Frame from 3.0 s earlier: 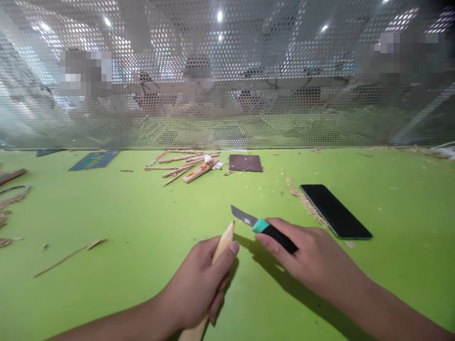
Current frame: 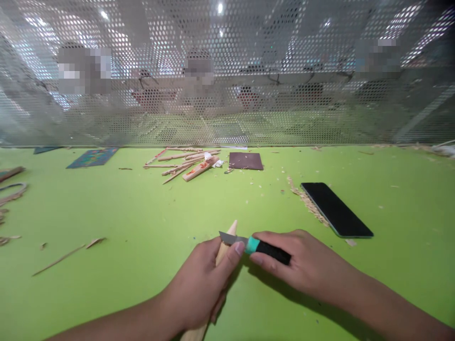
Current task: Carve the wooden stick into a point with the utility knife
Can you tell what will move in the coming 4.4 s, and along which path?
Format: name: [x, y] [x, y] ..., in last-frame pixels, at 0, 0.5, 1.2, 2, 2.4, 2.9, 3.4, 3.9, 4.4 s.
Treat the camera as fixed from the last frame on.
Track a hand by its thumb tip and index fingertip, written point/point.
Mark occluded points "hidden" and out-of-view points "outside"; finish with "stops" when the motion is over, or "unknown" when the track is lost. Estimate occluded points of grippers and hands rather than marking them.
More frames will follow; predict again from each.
black and teal utility knife: [255, 245] [254, 241] [255, 244] [263, 219] [259, 226] [254, 236] [259, 225] [256, 244] [262, 222]
left hand: [246, 242]/[236, 270] [245, 241]/[235, 270] [246, 243]/[236, 270] [239, 235]/[227, 276] [241, 241]/[229, 280] [243, 238]/[229, 277] [234, 234]/[230, 271] [243, 241]/[238, 266] [243, 240]/[235, 270]
right hand: [249, 254]/[259, 263] [250, 243]/[253, 245] [249, 253]/[258, 260] [256, 224]/[257, 224] [252, 234]/[251, 235] [251, 237]/[250, 236] [253, 231]/[254, 233] [249, 254]/[255, 257] [257, 228]/[258, 227]

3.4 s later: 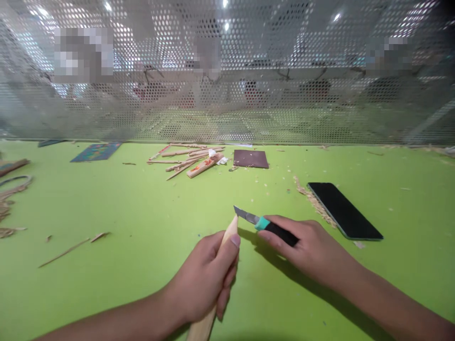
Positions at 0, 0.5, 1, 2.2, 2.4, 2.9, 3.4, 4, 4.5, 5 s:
black and teal utility knife: [265, 224] [262, 243] [267, 220] [261, 222] [257, 225] [257, 238] [266, 213] [255, 236] [265, 220] [259, 233]
left hand: [240, 232]/[235, 269] [250, 240]/[243, 264] [250, 239]/[239, 268] [257, 248]/[244, 258] [256, 245]/[242, 255] [253, 244]/[245, 254] [249, 234]/[239, 259] [248, 238]/[241, 257] [252, 240]/[242, 258] [257, 243]/[245, 255]
right hand: [259, 230]/[258, 231] [255, 252]/[260, 256] [263, 226]/[262, 226] [258, 229]/[259, 227] [256, 232]/[256, 231] [252, 246]/[254, 246] [261, 221]/[256, 212] [250, 245]/[248, 238] [261, 227]/[256, 219] [254, 243]/[253, 240]

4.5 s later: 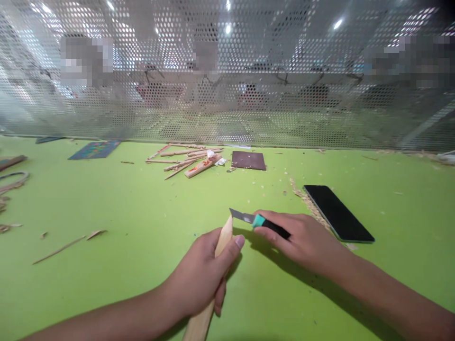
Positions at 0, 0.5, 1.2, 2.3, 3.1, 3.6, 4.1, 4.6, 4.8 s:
pointed light wooden stick: [213, 279] [212, 278] [213, 278] [215, 278] [224, 278] [226, 266] stops
black and teal utility knife: [260, 222] [255, 234] [252, 237] [267, 209] [274, 219] [272, 225] [270, 225] [267, 237] [270, 221]
left hand: [247, 241]/[237, 258] [251, 244]/[240, 256] [249, 239]/[241, 257] [245, 235]/[237, 262] [246, 225]/[245, 245] [254, 233]/[248, 240] [260, 235]/[250, 243] [264, 236]/[246, 253] [259, 230]/[243, 260]
right hand: [256, 228]/[252, 220] [249, 243]/[249, 240] [247, 244]/[243, 236] [261, 220]/[259, 213] [269, 225]/[265, 226] [267, 231]/[263, 229] [265, 233]/[261, 227] [262, 247]/[256, 238] [270, 228]/[261, 219]

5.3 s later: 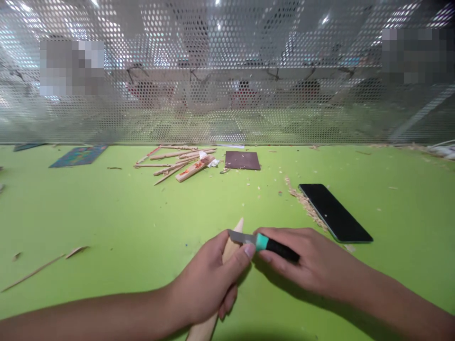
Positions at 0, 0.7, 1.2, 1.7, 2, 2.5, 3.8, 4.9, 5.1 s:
black and teal utility knife: [264, 242] [263, 242] [267, 234] [272, 220] [269, 230] [265, 246] [276, 223] [278, 224] [274, 226]
left hand: [256, 243]/[248, 257] [253, 237]/[243, 262] [255, 242]/[248, 257] [255, 238]/[244, 264] stops
right hand: [260, 251]/[256, 250] [265, 249]/[257, 231] [264, 242]/[258, 235] [270, 231]/[262, 216] [267, 238]/[259, 225] [260, 255]/[251, 242] [272, 228]/[267, 221] [273, 233]/[267, 220] [270, 233]/[264, 222]

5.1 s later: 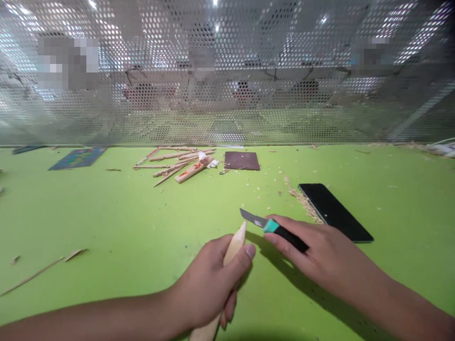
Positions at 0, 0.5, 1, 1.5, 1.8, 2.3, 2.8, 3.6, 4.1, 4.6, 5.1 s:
pointed light wooden stick: [223, 283] [220, 281] [224, 280] [241, 272] [241, 274] [237, 273] [236, 276] [229, 279] stops
black and teal utility knife: [274, 227] [267, 250] [276, 223] [278, 220] [278, 221] [276, 224] [275, 228] [268, 248] [272, 227] [266, 251] [277, 227]
left hand: [257, 244]/[247, 267] [264, 250]/[250, 265] [248, 238]/[244, 266] [269, 253]/[257, 262] [276, 261]/[255, 261] [261, 250]/[243, 249] [267, 258]/[250, 254] [273, 259]/[261, 261] [258, 245]/[246, 273] [270, 257]/[244, 288] [252, 242]/[249, 267]
right hand: [270, 235]/[264, 223] [262, 258]/[255, 255] [272, 231]/[265, 224] [273, 228]/[267, 223] [273, 227]/[267, 222] [270, 231]/[265, 224] [269, 234]/[264, 230] [262, 260]/[261, 257] [266, 238]/[258, 225] [260, 264]/[253, 258] [274, 234]/[262, 218]

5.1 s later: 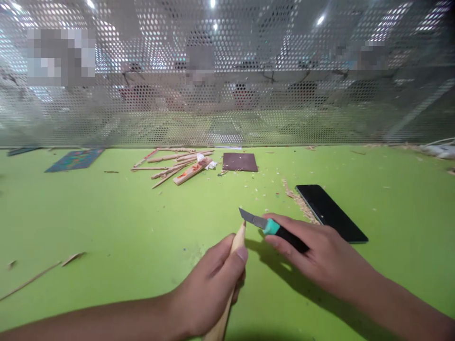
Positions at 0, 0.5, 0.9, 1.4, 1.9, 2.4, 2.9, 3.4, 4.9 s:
pointed light wooden stick: [227, 282] [223, 280] [223, 282] [225, 280] [227, 279] [246, 271] [248, 275] [251, 280] [236, 283]
black and teal utility knife: [274, 228] [264, 251] [262, 248] [264, 248] [282, 211] [275, 218] [273, 219] [273, 219] [270, 251]
left hand: [249, 245]/[246, 269] [262, 256]/[247, 260] [260, 244]/[247, 265] [259, 251]/[250, 261] [251, 241]/[246, 267] [265, 257]/[263, 264] [270, 269]/[268, 272] [281, 279]/[273, 279] [263, 266]/[267, 253]
right hand: [270, 235]/[259, 219] [260, 259]/[252, 248] [261, 253]/[251, 232] [259, 256]/[254, 251] [275, 216]/[271, 202] [270, 223]/[263, 216] [268, 225]/[262, 219] [268, 225]/[263, 216] [265, 260]/[257, 251]

